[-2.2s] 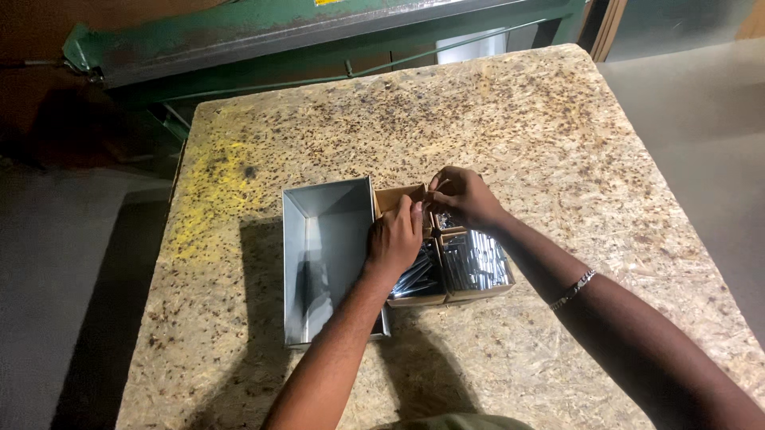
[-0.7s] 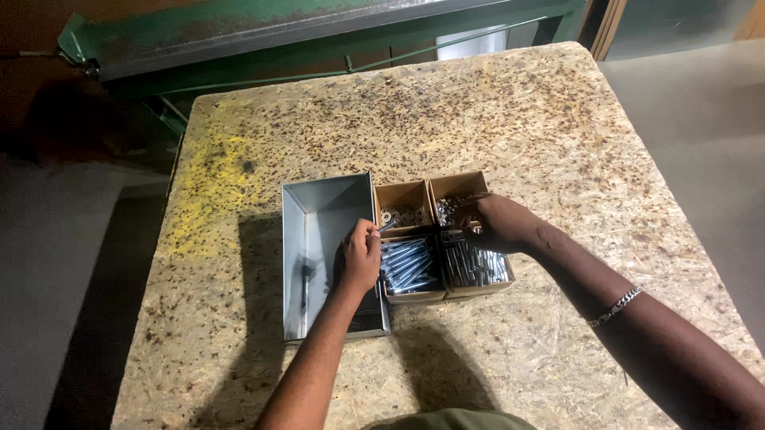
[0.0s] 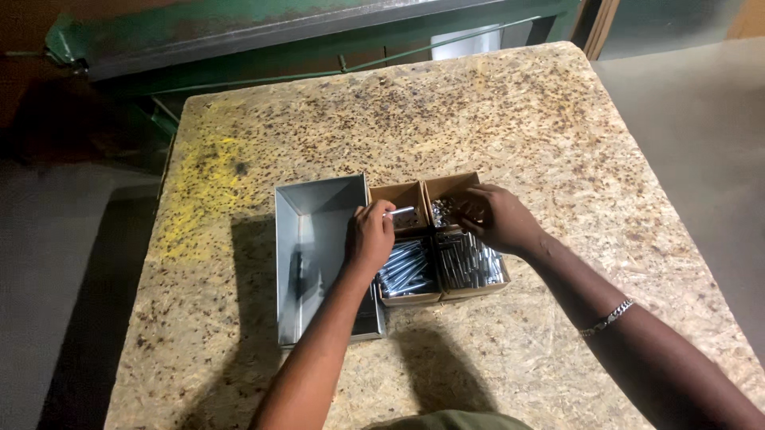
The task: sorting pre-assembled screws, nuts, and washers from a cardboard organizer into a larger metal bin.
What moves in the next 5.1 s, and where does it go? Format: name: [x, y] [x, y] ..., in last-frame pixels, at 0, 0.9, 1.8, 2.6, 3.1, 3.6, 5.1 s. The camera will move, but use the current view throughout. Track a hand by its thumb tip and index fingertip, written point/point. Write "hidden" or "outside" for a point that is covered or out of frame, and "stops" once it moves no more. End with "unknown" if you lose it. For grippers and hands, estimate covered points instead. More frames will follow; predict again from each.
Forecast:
long steel bolt: [399, 211] [400, 237] hidden hidden hidden hidden hidden
left hand: [386, 216]/[394, 211] [382, 244]/[392, 241] [424, 266]/[410, 245] [427, 276]/[424, 242] [436, 269]/[421, 231] [343, 304]/[342, 288] [425, 210]/[424, 201]
right hand: [458, 225]/[458, 212] [469, 213]/[471, 210] [466, 214]/[468, 213] [463, 213]/[467, 213] [470, 214]/[472, 213] [477, 208]/[477, 211] [460, 190]/[459, 180]

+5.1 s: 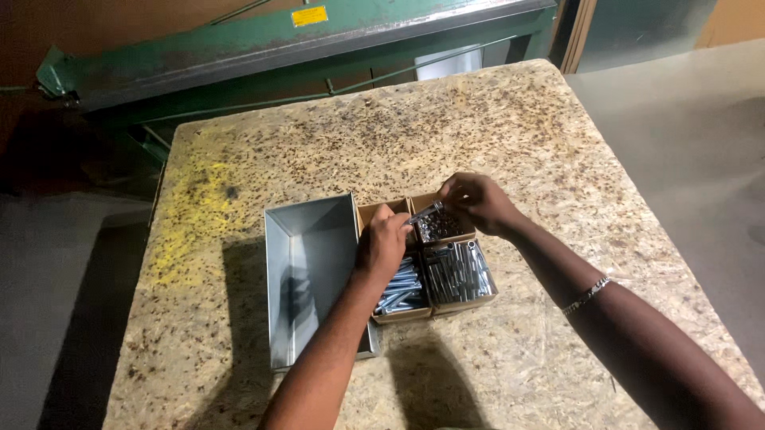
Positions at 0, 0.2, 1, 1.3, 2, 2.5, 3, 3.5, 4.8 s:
long steel bolt: [421, 215] [422, 215] [416, 213] [415, 215] [374, 236] [375, 248] [391, 264] hidden hidden
shiny metal sleeve: [426, 211] [427, 211] [420, 211] [420, 212] [386, 222] [443, 188] [476, 232] [480, 250] hidden
left hand: [410, 229]/[409, 221] [411, 228]/[411, 220] [404, 226]/[405, 219] [404, 228]/[405, 221] [374, 246]/[370, 230] [365, 266]/[366, 255] [383, 279]/[385, 276] [388, 274]/[385, 269] [350, 339]/[340, 325]
right hand: [442, 208]/[440, 199] [443, 197]/[442, 192] [434, 193]/[435, 186] [429, 201]/[428, 204] [378, 229]/[378, 228] [452, 185]/[449, 186] [493, 239]/[494, 232] [480, 262]/[488, 259] [486, 260]/[486, 260]

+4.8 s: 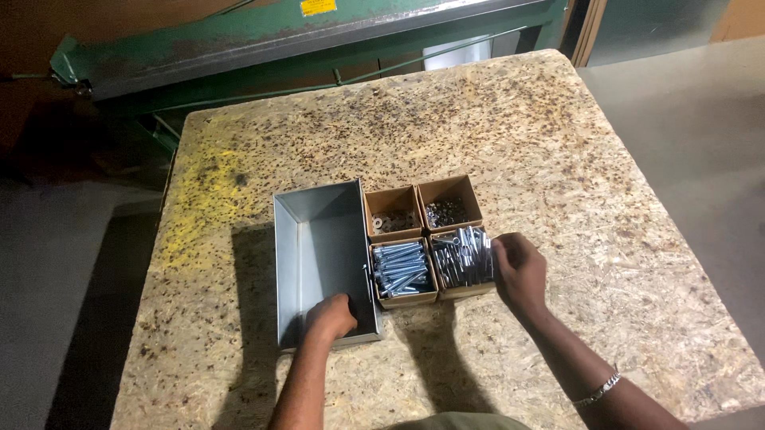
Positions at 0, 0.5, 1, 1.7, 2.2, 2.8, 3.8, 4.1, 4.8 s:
long steel bolt: hidden hidden [342, 258] [434, 191] [433, 192] [429, 193] [412, 191] [373, 201] [406, 248]
shiny metal sleeve: hidden hidden [343, 255] [436, 190] [435, 191] [431, 192] [416, 187] [427, 186] [454, 184]
left hand: [356, 321]/[346, 308] [353, 324]/[345, 317] [340, 265]/[343, 257] [427, 197]/[428, 193] [428, 194]/[430, 192] [426, 198]/[427, 192] [406, 200]/[409, 194] [371, 205]/[374, 197] [398, 259]/[405, 254]
right hand: [492, 244]/[491, 244] [504, 238]/[502, 239] [470, 231]/[469, 231] [439, 188]/[441, 189] [442, 183]/[440, 187] [441, 184]/[440, 183] [422, 188]/[419, 182] [389, 185]/[387, 177] [471, 180]/[474, 175]

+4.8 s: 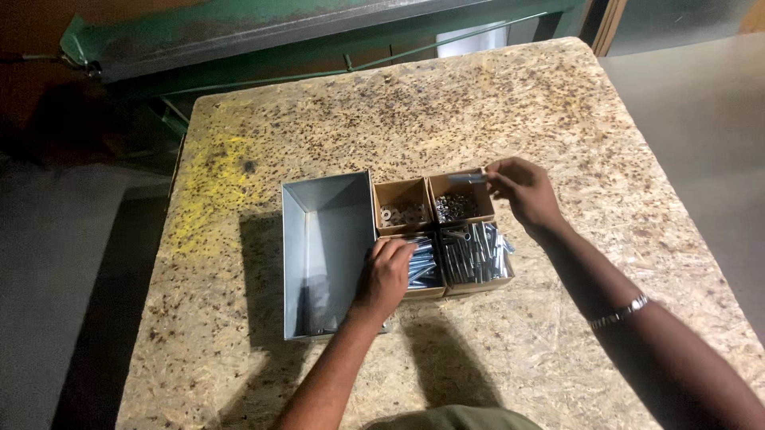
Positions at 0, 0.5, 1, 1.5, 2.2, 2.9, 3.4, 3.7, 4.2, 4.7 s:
long steel bolt: hidden hidden hidden hidden hidden [425, 206] [439, 192] [437, 191] [442, 183] [443, 184]
shiny metal sleeve: [470, 178] [503, 243] hidden hidden hidden hidden hidden hidden hidden hidden
shiny metal sleeve: hidden hidden hidden hidden hidden [430, 205] [442, 191] [439, 190] [445, 182] [445, 182]
left hand: [409, 253]/[416, 249] [409, 262]/[414, 248] [357, 305]/[352, 295] [366, 322]/[356, 311] [342, 321]/[347, 327] [416, 211]/[410, 194] [433, 198]/[434, 189] [436, 193]/[427, 198] [443, 189]/[432, 195] [442, 190]/[431, 194]
right hand: [488, 175]/[490, 170] [503, 219]/[504, 207] [480, 225]/[476, 218] [490, 220]/[490, 208] [495, 217]/[489, 203] [446, 183]/[452, 199] [444, 170]/[448, 184] [445, 176]/[448, 185] [448, 173]/[446, 172] [451, 170]/[449, 171]

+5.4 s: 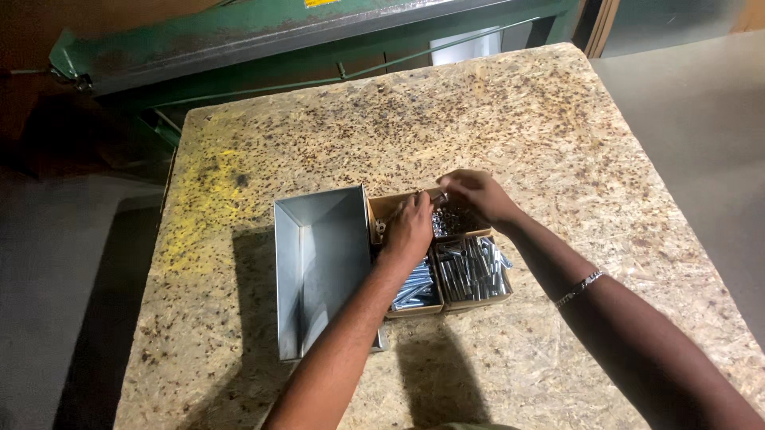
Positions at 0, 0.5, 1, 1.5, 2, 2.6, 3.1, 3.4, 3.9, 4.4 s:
long steel bolt: [436, 199] [383, 211] [395, 234] [410, 260] hidden hidden hidden hidden hidden hidden
long steel bolt: hidden hidden hidden hidden hidden hidden [340, 251] [425, 219] [424, 205] [425, 201]
shiny metal sleeve: [439, 198] [437, 196] [435, 195] [494, 225] hidden hidden hidden hidden hidden hidden
shiny metal sleeve: hidden hidden hidden hidden hidden hidden [341, 248] [428, 218] [426, 204] [429, 199]
left hand: [434, 208]/[425, 210] [382, 212]/[379, 222] [383, 238]/[390, 244] [402, 271]/[406, 260] [354, 272]/[356, 263] [362, 300]/[360, 285] [350, 270]/[337, 245] [410, 229]/[416, 219] [414, 214]/[420, 204] [415, 208]/[421, 199]
right hand: [437, 186]/[435, 183] [397, 193]/[396, 182] [443, 196]/[443, 192] [497, 217]/[505, 199] [471, 245]/[467, 228] [486, 238]/[482, 224] [499, 206]/[501, 198] [438, 203]/[435, 206] [429, 206]/[429, 193] [437, 201]/[434, 194]

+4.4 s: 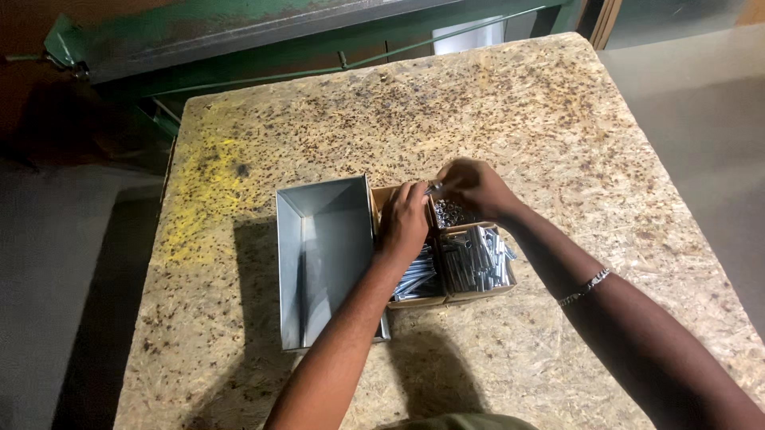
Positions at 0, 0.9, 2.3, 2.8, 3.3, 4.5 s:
long steel bolt: [432, 190] [449, 196] [399, 245] [413, 258] hidden hidden
shiny metal sleeve: [435, 188] [451, 193] [431, 187] [503, 206] [496, 249] hidden
left hand: [421, 196]/[427, 188] [439, 207]/[446, 204] [389, 249]/[394, 245] [404, 279]/[413, 267] [371, 279]/[372, 265] [384, 329]/[373, 350]
right hand: [443, 190]/[440, 183] [461, 193]/[455, 184] [448, 185]/[446, 184] [504, 222]/[510, 222] [497, 262]/[496, 247] [524, 294]/[524, 290]

